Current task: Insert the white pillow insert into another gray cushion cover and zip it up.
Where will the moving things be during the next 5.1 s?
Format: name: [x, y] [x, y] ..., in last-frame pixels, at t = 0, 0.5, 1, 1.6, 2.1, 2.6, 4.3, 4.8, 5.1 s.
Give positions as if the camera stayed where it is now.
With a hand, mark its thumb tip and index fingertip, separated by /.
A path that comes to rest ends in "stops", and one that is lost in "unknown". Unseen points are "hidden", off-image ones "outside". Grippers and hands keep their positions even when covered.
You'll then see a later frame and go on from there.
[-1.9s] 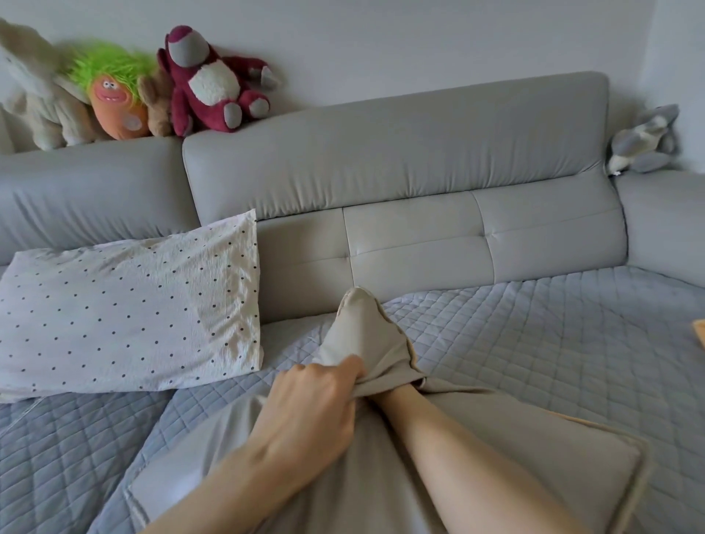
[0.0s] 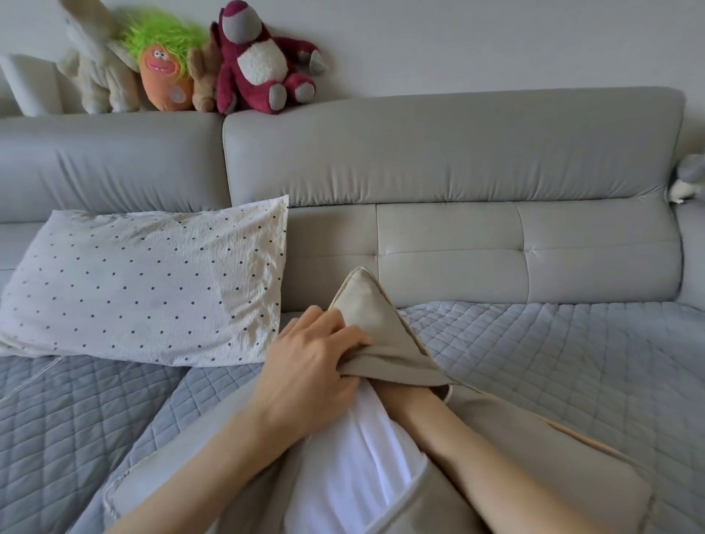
gray and yellow cushion cover: [386, 462] [367, 456] [382, 469] [373, 464] [372, 498] [371, 493] [365, 440] [375, 459] [384, 473]
white pillow insert: hidden hidden [318, 420] [315, 427] [311, 432] [307, 431] [302, 390] [360, 383] [400, 378]
left hand: [345, 367]/[366, 354] [381, 385]/[409, 376] [321, 333]/[334, 327] [361, 360]/[389, 349] [298, 333]/[318, 317] [294, 331]/[331, 312] [311, 312]/[337, 303] [373, 350]/[374, 348] [350, 354]/[352, 347]

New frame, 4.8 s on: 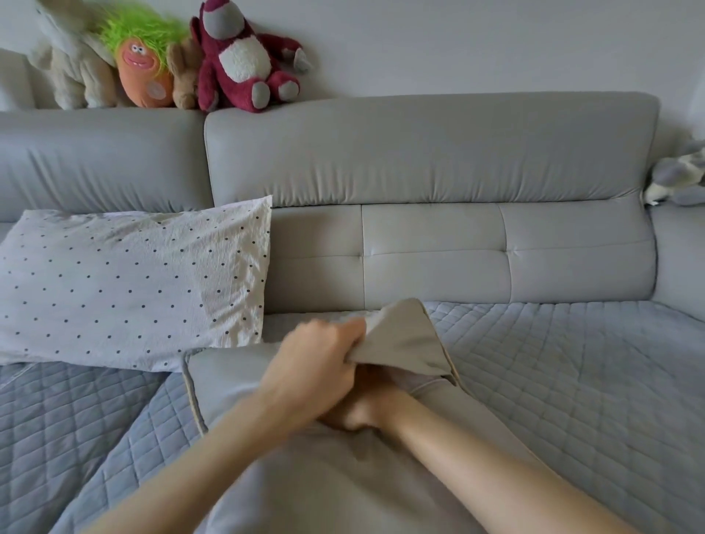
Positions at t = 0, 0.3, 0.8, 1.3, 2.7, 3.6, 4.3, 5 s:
gray and yellow cushion cover: [352, 462] [361, 476] [402, 488] [433, 492] [422, 521] [364, 495] outside [360, 474]
white pillow insert: [340, 385] [379, 380] [423, 377] [363, 386] [373, 393] [358, 387] [347, 420] [342, 378]
left hand: [351, 352]/[352, 350] [328, 356]/[332, 349] [433, 355]/[435, 359] [468, 424]/[469, 419] [463, 465]/[452, 446] [347, 417]/[342, 410] [335, 453]/[326, 472] [350, 426]/[344, 389]
right hand: [314, 397]/[319, 367] [314, 383]/[316, 378] [443, 400]/[429, 380] [496, 449]/[501, 448] [480, 441]/[471, 445] [354, 437]/[351, 376] [345, 456]/[369, 442] [340, 417]/[345, 374]

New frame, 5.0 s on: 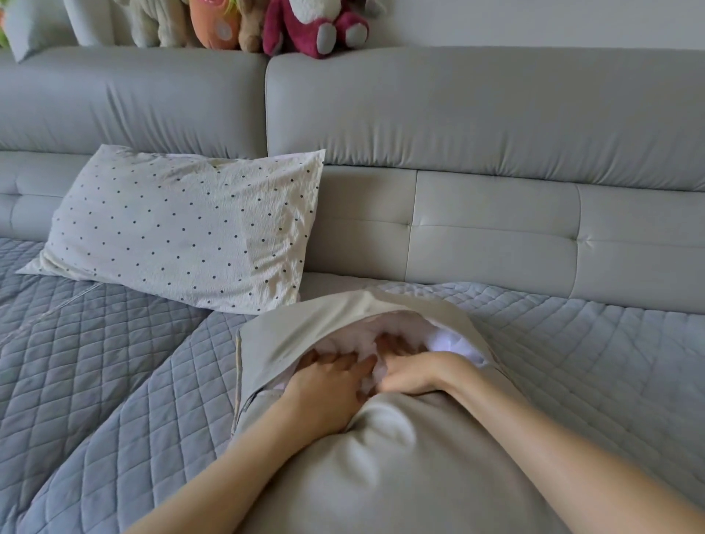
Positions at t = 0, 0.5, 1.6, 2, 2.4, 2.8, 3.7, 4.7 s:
gray and yellow cushion cover: [380, 440] [380, 482] [407, 497] [437, 462] [454, 426] [448, 446] [454, 409] [446, 390]
white pillow insert: [374, 344] [383, 389] [385, 371] [420, 299] [453, 313] [456, 332] [462, 317] [456, 307]
left hand: [377, 391]/[374, 354] [366, 407]/[378, 361] [355, 465]/[355, 408] [376, 335]/[363, 313] [391, 336]/[388, 324] [407, 396]/[407, 367] [471, 337]/[465, 316] [449, 323]/[445, 311]
right hand: [367, 382]/[377, 341] [383, 390]/[373, 347] [444, 427]/[441, 406] [477, 337]/[521, 346] [538, 357]/[525, 345] [486, 425]/[508, 410] [469, 334]/[466, 306] [465, 317]/[457, 289]

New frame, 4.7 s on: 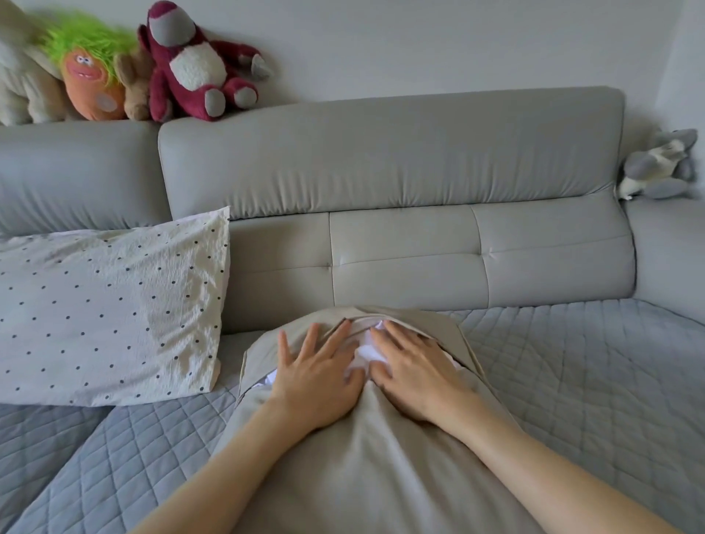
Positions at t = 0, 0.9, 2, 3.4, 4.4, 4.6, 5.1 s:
gray and yellow cushion cover: [369, 440] [360, 427] [371, 474] [368, 461] [366, 464] [362, 467] [351, 467]
white pillow insert: [367, 347] [352, 359] [365, 358] [369, 358] [378, 368] [359, 370] [382, 353]
left hand: [359, 366]/[360, 351] [336, 331]/[342, 306] [350, 412]/[340, 413] [346, 377]/[341, 344] [244, 397]/[243, 387] [237, 421]/[237, 412] [236, 423]/[231, 439]
right hand: [372, 358]/[368, 327] [369, 358]/[361, 347] [415, 361]/[461, 383] [414, 363]/[413, 345] [286, 421]/[296, 405] [267, 425]/[280, 400] [269, 390]/[271, 375]

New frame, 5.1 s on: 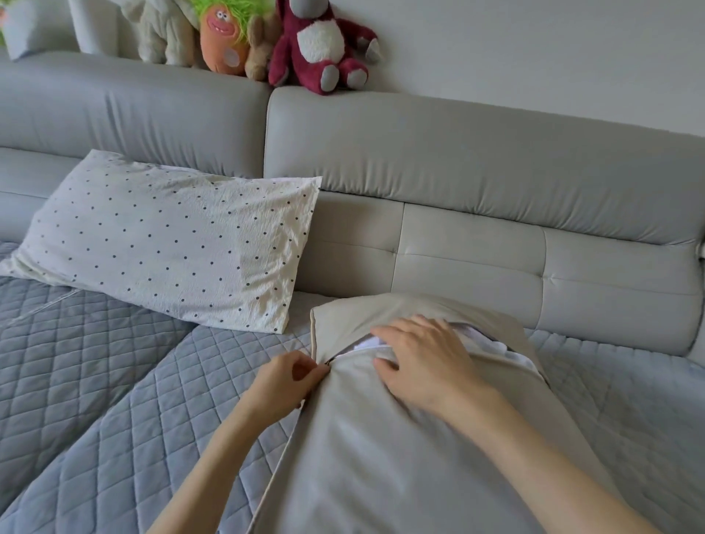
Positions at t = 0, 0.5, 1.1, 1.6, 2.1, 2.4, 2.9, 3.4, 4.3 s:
gray and yellow cushion cover: [424, 424] [408, 417] [402, 430] [403, 423] [419, 417] [433, 409] [454, 411] [454, 416] [450, 417]
white pillow insert: [468, 339] [433, 345] [435, 335] hidden hidden hidden hidden hidden hidden
left hand: [324, 364]/[317, 376] [314, 344]/[296, 366] [324, 359]/[328, 350] [325, 355]/[327, 357] [313, 367]/[324, 347] [479, 336]/[472, 326] [482, 338]/[476, 350] [515, 366]/[486, 351] [544, 372]/[556, 375]
right hand: [373, 343]/[369, 333] [324, 371]/[328, 360] [329, 346]/[331, 352] [401, 325]/[401, 335] [499, 337]/[500, 347] [501, 333]/[504, 348] [576, 370]/[581, 386] [549, 375]/[562, 397] [572, 405]/[581, 423]

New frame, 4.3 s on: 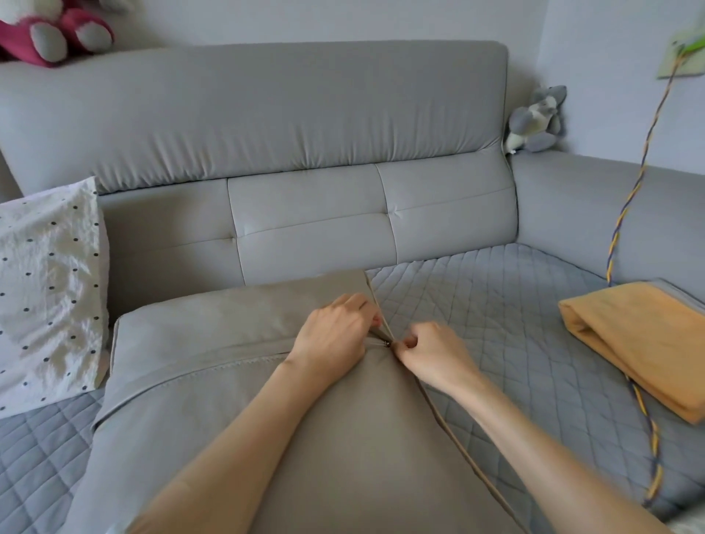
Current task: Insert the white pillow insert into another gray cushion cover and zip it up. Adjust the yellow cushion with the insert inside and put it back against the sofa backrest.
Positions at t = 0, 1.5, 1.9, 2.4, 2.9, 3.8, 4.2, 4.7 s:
gray and yellow cushion cover: [281, 407] [124, 295] [254, 396] [270, 400] [262, 389] [254, 297] [251, 283] [247, 301]
left hand: [361, 319]/[375, 317] outside [131, 354]/[112, 351] [236, 341]/[234, 312] [206, 325]/[218, 313] [211, 351]/[220, 341] [228, 343]/[227, 334] [237, 376]/[218, 323]
right hand: [396, 340]/[407, 353] [439, 13]/[383, 64] [319, 315]/[347, 293] [293, 327]/[305, 299] [292, 321]/[300, 295] [316, 333]/[309, 315] [284, 334]/[299, 322] [315, 364]/[300, 308]

